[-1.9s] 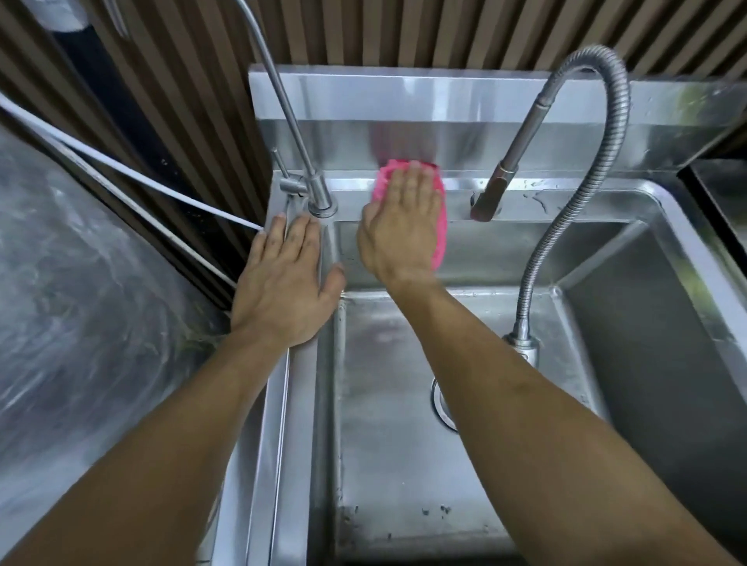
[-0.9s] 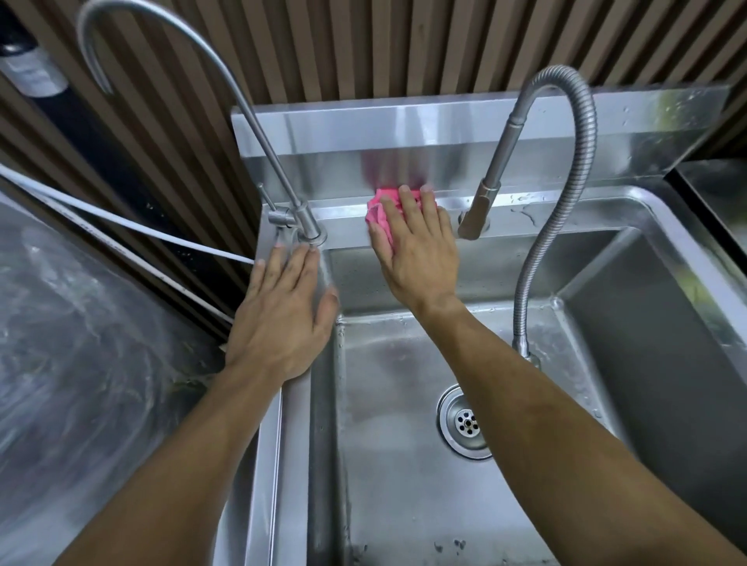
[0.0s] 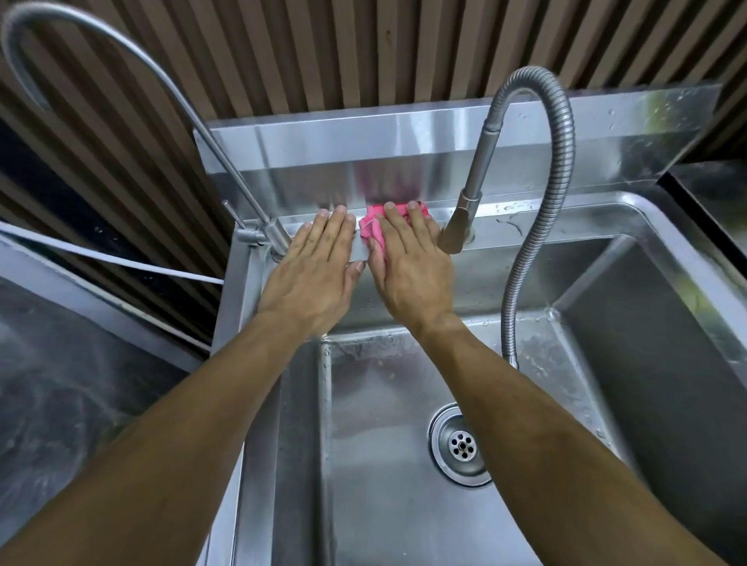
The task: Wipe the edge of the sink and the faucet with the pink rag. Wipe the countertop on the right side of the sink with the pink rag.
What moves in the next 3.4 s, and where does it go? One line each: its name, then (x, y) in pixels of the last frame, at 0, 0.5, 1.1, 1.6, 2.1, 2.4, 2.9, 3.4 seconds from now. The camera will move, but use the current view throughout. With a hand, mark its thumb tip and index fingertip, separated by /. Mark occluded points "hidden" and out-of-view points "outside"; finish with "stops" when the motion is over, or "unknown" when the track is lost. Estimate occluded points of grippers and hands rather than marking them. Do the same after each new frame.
pink rag: (388, 222) (403, 259) (621, 81) (558, 125) (546, 103) (603, 114) (544, 91) (592, 114)
left hand: (358, 256)/(346, 211) (359, 264)/(348, 217) (432, 237)/(418, 185) (428, 238)/(419, 195) (450, 150)/(468, 88) (439, 142)/(435, 89) (392, 173)/(388, 101) (431, 163)/(445, 91)
right hand: (381, 233)/(395, 212) (413, 258)/(423, 231) (637, 71)/(649, 26) (514, 131)/(537, 80) (516, 115)/(530, 79) (591, 110)/(605, 94) (504, 138)/(509, 84) (566, 115)/(577, 80)

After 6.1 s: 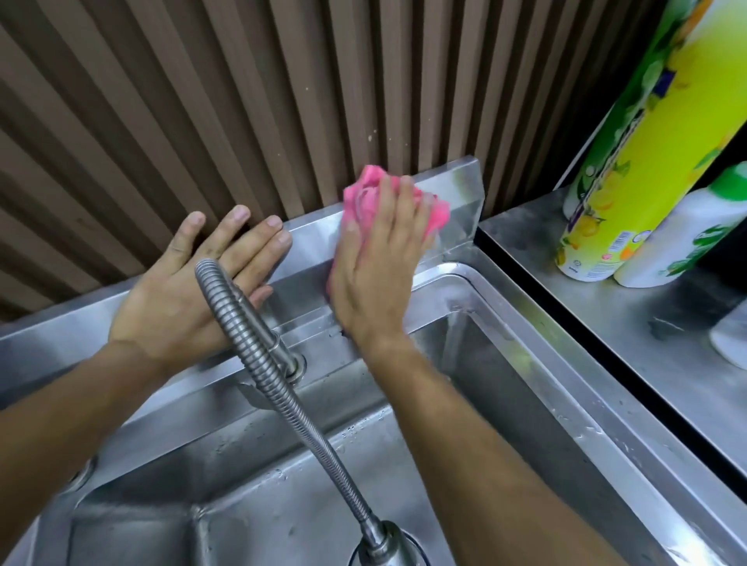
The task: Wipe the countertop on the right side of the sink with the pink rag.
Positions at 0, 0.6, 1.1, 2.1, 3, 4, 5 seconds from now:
pink rag: (385, 208) (373, 214) (322, 286) (350, 301) (379, 298) (335, 317) (426, 275)
left hand: (247, 269)/(278, 228) (261, 278)/(272, 224) (265, 287)/(274, 226) (258, 419)/(246, 353) (255, 407)/(249, 353) (257, 408)/(246, 357) (449, 346)/(437, 298)
right hand: (368, 219)/(405, 186) (347, 222)/(390, 185) (317, 274)/(316, 256) (334, 344)/(335, 306) (348, 332)/(361, 290) (305, 360)/(304, 315) (401, 319)/(398, 270)

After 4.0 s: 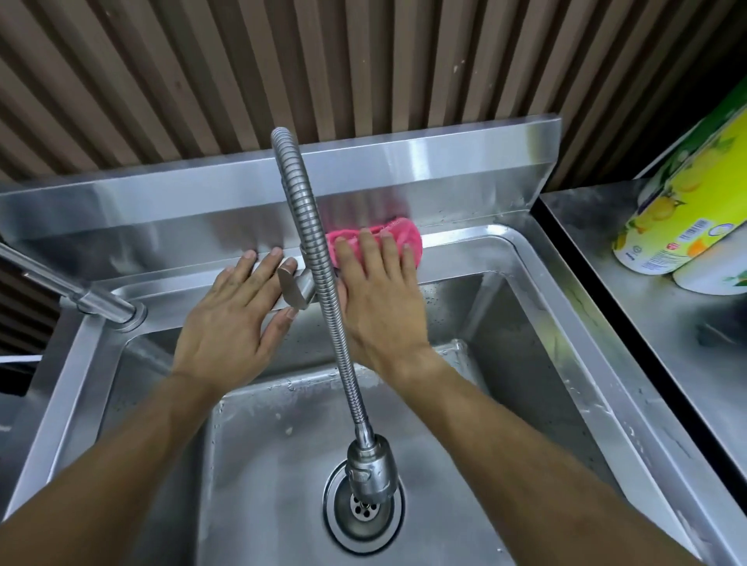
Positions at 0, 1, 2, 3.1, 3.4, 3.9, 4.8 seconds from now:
pink rag: (376, 243) (473, 227) (523, 224) (529, 223) (549, 252) (532, 224) (548, 235)
left hand: (287, 306)/(286, 262) (482, 279)/(482, 235) (399, 277)/(384, 237) (441, 259)/(454, 219) (457, 261)/(457, 225) (457, 266)/(458, 230) (473, 261)/(481, 228)
right hand: (340, 272)/(347, 236) (438, 263)/(446, 218) (485, 232)/(521, 210) (493, 229)/(528, 206) (509, 260)/(541, 240) (492, 231)/(528, 210) (511, 246)/(541, 216)

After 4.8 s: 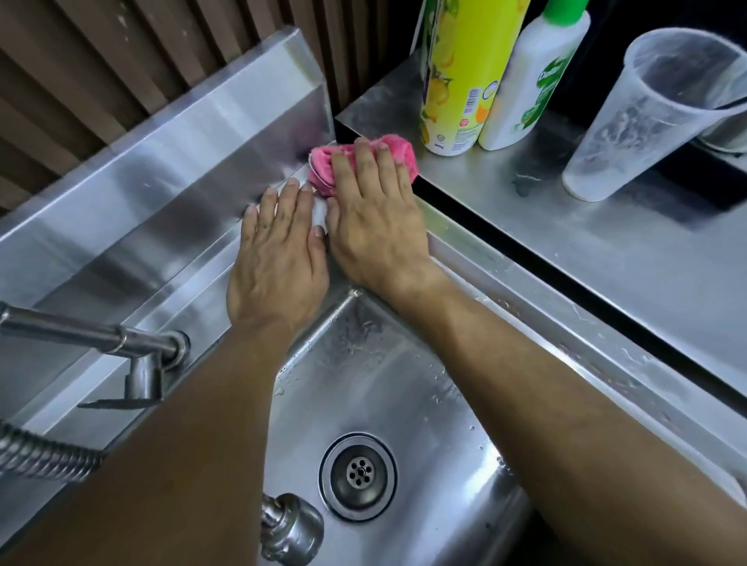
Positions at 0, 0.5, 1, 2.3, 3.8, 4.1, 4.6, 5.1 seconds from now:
pink rag: (362, 165) (402, 199) (419, 215) (393, 182) (512, 292) (496, 291) (509, 301) (554, 334)
left hand: (310, 229)/(300, 188) (333, 196)/(337, 158) (338, 198)/(341, 152) (338, 197)/(345, 155) (439, 256)/(460, 213) (443, 256)/(460, 214) (471, 283)/(493, 236) (509, 311)/(536, 261)
right hand: (335, 195)/(345, 146) (372, 235)/(384, 184) (384, 251)/(402, 209) (360, 201)/(380, 158) (493, 330)/(535, 271) (467, 311)/(504, 262) (504, 319)/(521, 262) (550, 361)/(568, 300)

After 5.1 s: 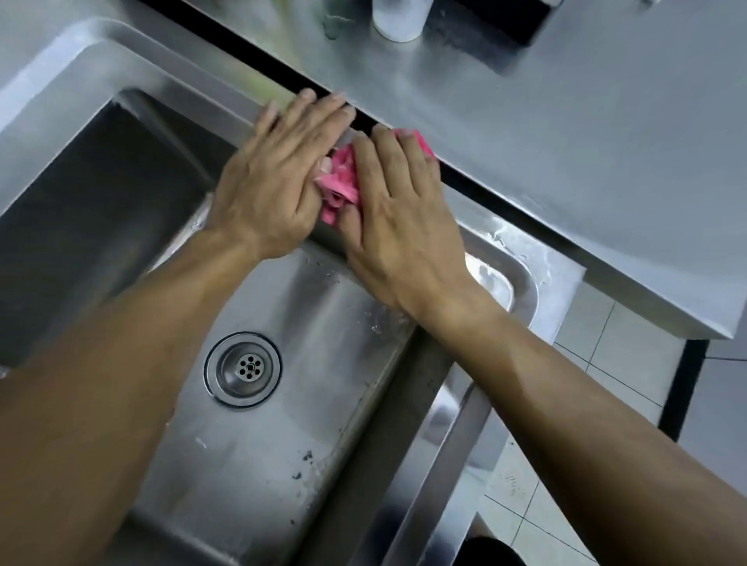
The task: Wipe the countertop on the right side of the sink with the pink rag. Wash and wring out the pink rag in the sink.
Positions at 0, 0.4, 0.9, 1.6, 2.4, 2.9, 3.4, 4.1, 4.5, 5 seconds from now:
pink rag: (356, 175) (403, 210) (428, 240) (509, 290) (511, 269) (449, 253) (362, 200) (158, 407) (169, 391) (186, 402)
left hand: (315, 160)/(337, 103) (371, 185)/(387, 137) (390, 194)/(389, 133) (431, 232)/(443, 173) (418, 228)/(424, 166) (377, 205)/(372, 145) (304, 328)/(308, 298) outside outside outside
right hand: (349, 199)/(370, 141) (410, 231)/(422, 169) (450, 250)/(432, 184) (521, 308)/(524, 241) (530, 284)/(537, 218) (468, 266)/(454, 196) (373, 228)/(345, 185) (154, 413)/(96, 399) (159, 399)/(112, 394) (170, 411)/(135, 413)

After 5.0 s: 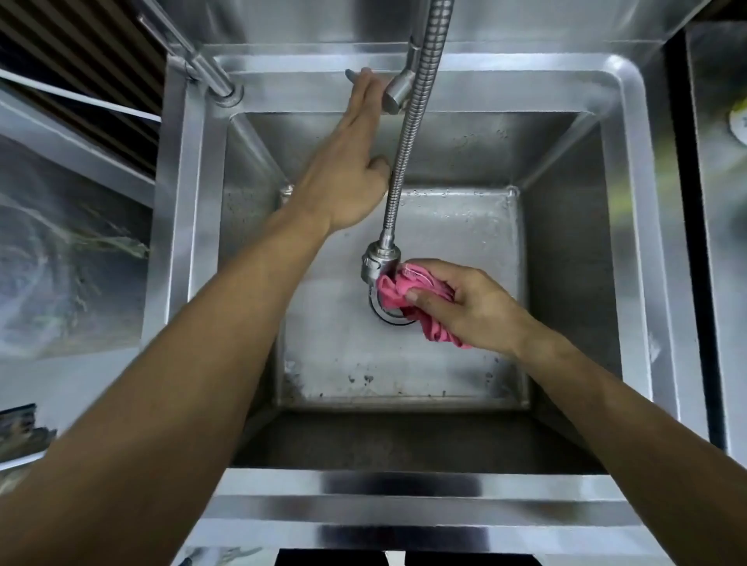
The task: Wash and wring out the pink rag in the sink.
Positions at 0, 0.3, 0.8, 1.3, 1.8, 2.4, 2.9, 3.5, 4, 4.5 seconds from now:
pink rag: (420, 298) (402, 352) (379, 334) (378, 325) (369, 327) (367, 333) (381, 331) (387, 359) (397, 301) (396, 283)
left hand: (376, 161)/(381, 73) (389, 298)/(386, 309) (379, 299)/(380, 304) (375, 285)/(377, 309) (369, 280)/(375, 305) (364, 290)/(374, 311) (373, 281)/(381, 304) (385, 320)/(383, 335) (375, 146)/(377, 141) (397, 103)/(377, 95)
right hand: (409, 292)/(396, 271) (391, 339)/(392, 321) (398, 337)/(391, 317) (397, 287)/(389, 302) (384, 286)/(384, 305) (381, 289)/(381, 306) (386, 286)/(382, 305) (392, 354)/(403, 348) (415, 290)/(393, 272) (416, 274)/(396, 254)

